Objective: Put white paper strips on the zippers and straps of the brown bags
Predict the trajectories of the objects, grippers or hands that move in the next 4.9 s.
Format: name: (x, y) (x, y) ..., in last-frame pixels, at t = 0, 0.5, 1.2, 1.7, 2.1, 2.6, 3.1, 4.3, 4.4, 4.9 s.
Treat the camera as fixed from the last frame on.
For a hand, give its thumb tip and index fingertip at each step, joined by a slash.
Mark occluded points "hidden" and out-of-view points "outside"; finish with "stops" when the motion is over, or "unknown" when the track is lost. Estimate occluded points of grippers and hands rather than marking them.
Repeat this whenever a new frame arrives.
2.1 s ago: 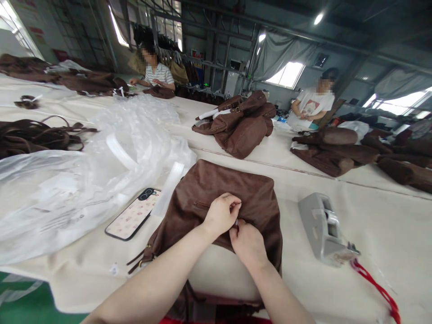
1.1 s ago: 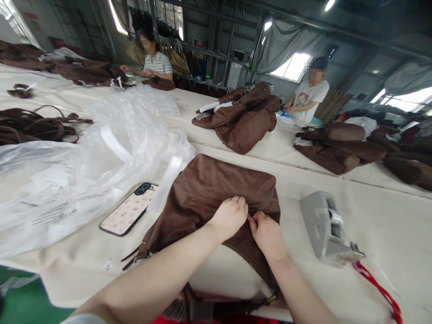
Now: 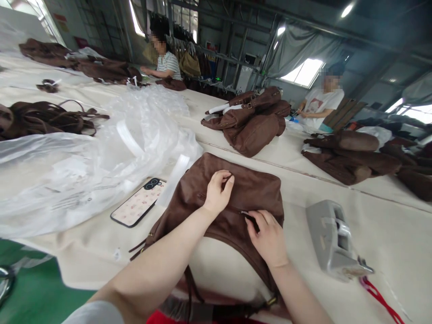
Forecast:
brown shoulder bag: (229, 200) (226, 199) (228, 200) (253, 186) (258, 186) (261, 187) (261, 188) (270, 193) (268, 191) (267, 185)
white paper strip: hidden hidden hidden (187, 185) (187, 185) (187, 185) (192, 175) (187, 218) (186, 218) (179, 211)
left hand: (234, 182)/(235, 179) (233, 182)/(236, 184) (235, 182)/(239, 186) (258, 323)/(269, 299) (213, 233)/(213, 225) (219, 225)/(220, 220) (190, 180)/(194, 178) (209, 189)/(208, 188) (209, 194)/(209, 182) (210, 185)/(206, 190)
right hand: (251, 220)/(249, 217) (247, 218)/(242, 220) (236, 245)/(235, 218) (245, 203)/(243, 191) (250, 204)/(251, 193) (252, 212)/(254, 199) (256, 212)/(254, 202) (240, 201)/(240, 202) (225, 209)/(230, 217) (234, 203)/(230, 206)

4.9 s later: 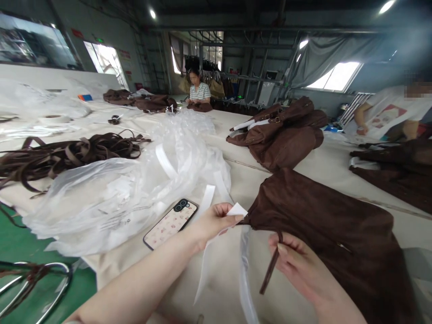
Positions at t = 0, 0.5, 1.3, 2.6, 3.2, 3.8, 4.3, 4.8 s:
brown shoulder bag: (324, 225) (344, 235) (340, 235) stops
white paper strip: (209, 245) (222, 266) (220, 271) (207, 292) (209, 281) (213, 271) (249, 287) (227, 263)
left hand: (245, 217)/(238, 220) (259, 262)/(248, 265) (256, 239)/(245, 265) (253, 242)/(231, 252) (249, 232)/(230, 242) (250, 228)/(232, 239) (254, 235)/(251, 256) (249, 226)/(249, 243)
right hand: (277, 245)/(271, 246) (287, 229)/(287, 225) (256, 243)/(253, 242) (261, 233)/(260, 238) (259, 240)/(253, 228) (256, 235)/(255, 249) (254, 243)/(254, 253) (260, 235)/(255, 227)

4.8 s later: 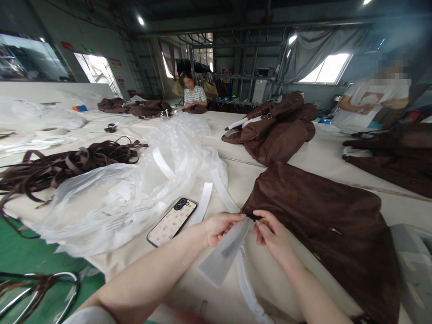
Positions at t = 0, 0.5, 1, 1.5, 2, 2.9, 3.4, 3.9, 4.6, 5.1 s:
white paper strip: (226, 252) (232, 245) (221, 271) (221, 268) (202, 247) (249, 235) (213, 258) (205, 269) (209, 270) (211, 263)
left hand: (245, 216)/(246, 232) (252, 218)/(244, 230) (252, 223)/(237, 234) (250, 222)/(236, 233) (246, 225)/(239, 229) (253, 238)/(254, 239) (238, 228)/(233, 233) (238, 224)/(228, 235) (238, 225)/(230, 236) (237, 222)/(236, 231)
right hand: (256, 224)/(251, 218) (257, 221)/(253, 229) (248, 226)/(251, 238) (251, 225)/(249, 231) (250, 223)/(249, 228) (252, 221)/(258, 229) (246, 221)/(250, 228) (250, 228)/(244, 224) (248, 227)/(241, 224) (243, 225)/(241, 235)

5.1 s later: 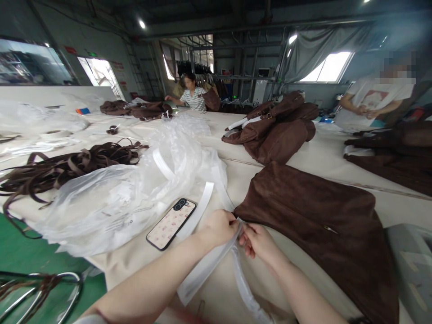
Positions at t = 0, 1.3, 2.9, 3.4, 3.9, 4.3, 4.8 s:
brown shoulder bag: (319, 216) (317, 215) (297, 210) (296, 209) (305, 217) (308, 216) (310, 212)
white paper strip: (209, 263) (206, 254) (237, 225) (237, 226) (197, 259) (197, 256) (204, 257)
left hand: (235, 222)/(234, 231) (239, 223)/(243, 224) (237, 227)/(231, 236) (237, 227)/(231, 237) (236, 231)/(233, 239) (233, 231)/(233, 238) (237, 217)/(234, 230)
right hand: (241, 225)/(240, 235) (243, 219)/(247, 235) outside outside unknown

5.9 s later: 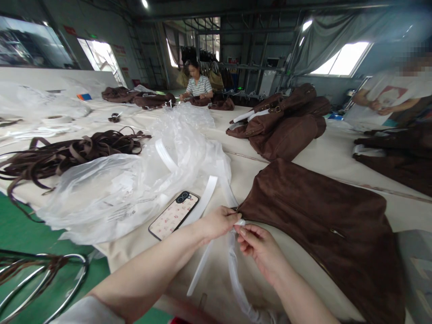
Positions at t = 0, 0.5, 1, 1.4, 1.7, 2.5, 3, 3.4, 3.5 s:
white paper strip: (206, 255) (202, 263) (208, 269) (217, 265) (248, 220) (247, 228) (225, 276) (227, 274) (229, 273)
left hand: (245, 216)/(239, 229) (250, 220)/(246, 243) (255, 219)/(255, 238) (252, 220)/(251, 235) (249, 227)/(248, 221) (241, 240)/(245, 237) (251, 221)/(252, 235) (252, 217)/(256, 222) (255, 221)/(261, 228)
right hand: (239, 230)/(236, 231) (241, 221)/(241, 233) (246, 219)/(253, 239) (251, 219)/(256, 237) (266, 217)/(261, 237) (248, 221)/(256, 237) (252, 221)/(255, 236) (253, 219)/(250, 236) (253, 218)/(248, 240)

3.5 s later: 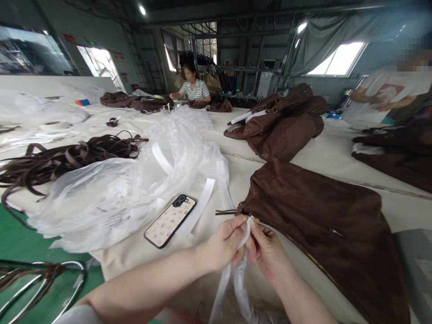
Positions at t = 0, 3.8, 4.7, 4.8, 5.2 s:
brown shoulder bag: (323, 216) (321, 224) (303, 258) (296, 254) (280, 226)
white paper strip: (199, 207) (199, 207) (213, 191) (213, 192) (161, 231)
left hand: (251, 224)/(258, 231) (218, 183)/(235, 197) (215, 198)/(210, 189) (217, 195)/(214, 192) (207, 189)/(206, 193)
right hand: (250, 220)/(245, 244) (242, 282)/(237, 254) unknown

